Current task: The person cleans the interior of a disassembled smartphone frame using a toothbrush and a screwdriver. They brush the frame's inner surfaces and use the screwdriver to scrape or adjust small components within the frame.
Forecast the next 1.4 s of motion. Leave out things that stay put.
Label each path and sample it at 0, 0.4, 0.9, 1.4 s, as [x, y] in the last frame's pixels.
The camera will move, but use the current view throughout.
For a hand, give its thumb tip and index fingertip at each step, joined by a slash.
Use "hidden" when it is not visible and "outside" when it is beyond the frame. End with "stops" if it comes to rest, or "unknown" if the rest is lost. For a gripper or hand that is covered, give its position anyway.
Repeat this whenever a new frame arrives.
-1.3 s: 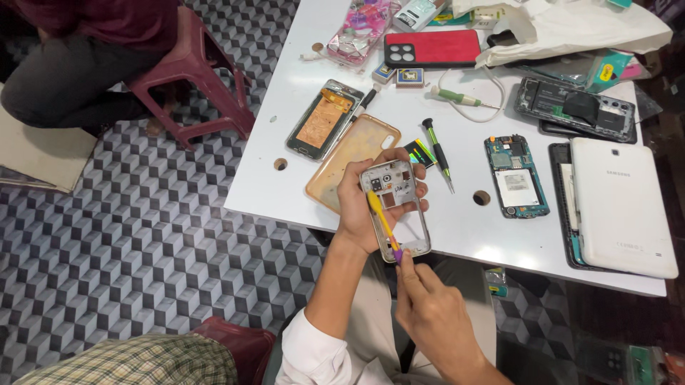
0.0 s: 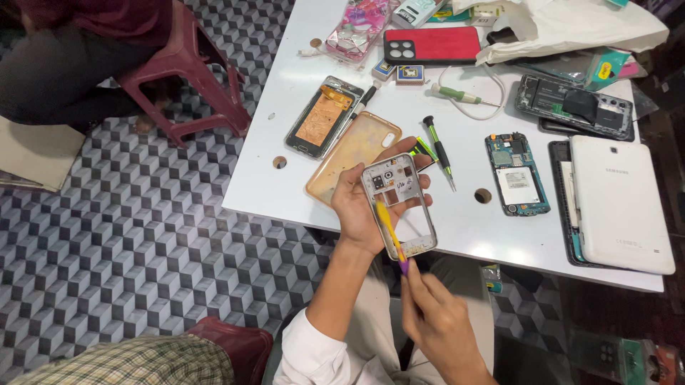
yellow and purple toothbrush: [393, 237] [391, 218] [398, 214] [388, 208]
right hand: [405, 287]/[407, 261] [403, 270]/[405, 245] [411, 270]/[414, 243] [400, 262]/[402, 237]

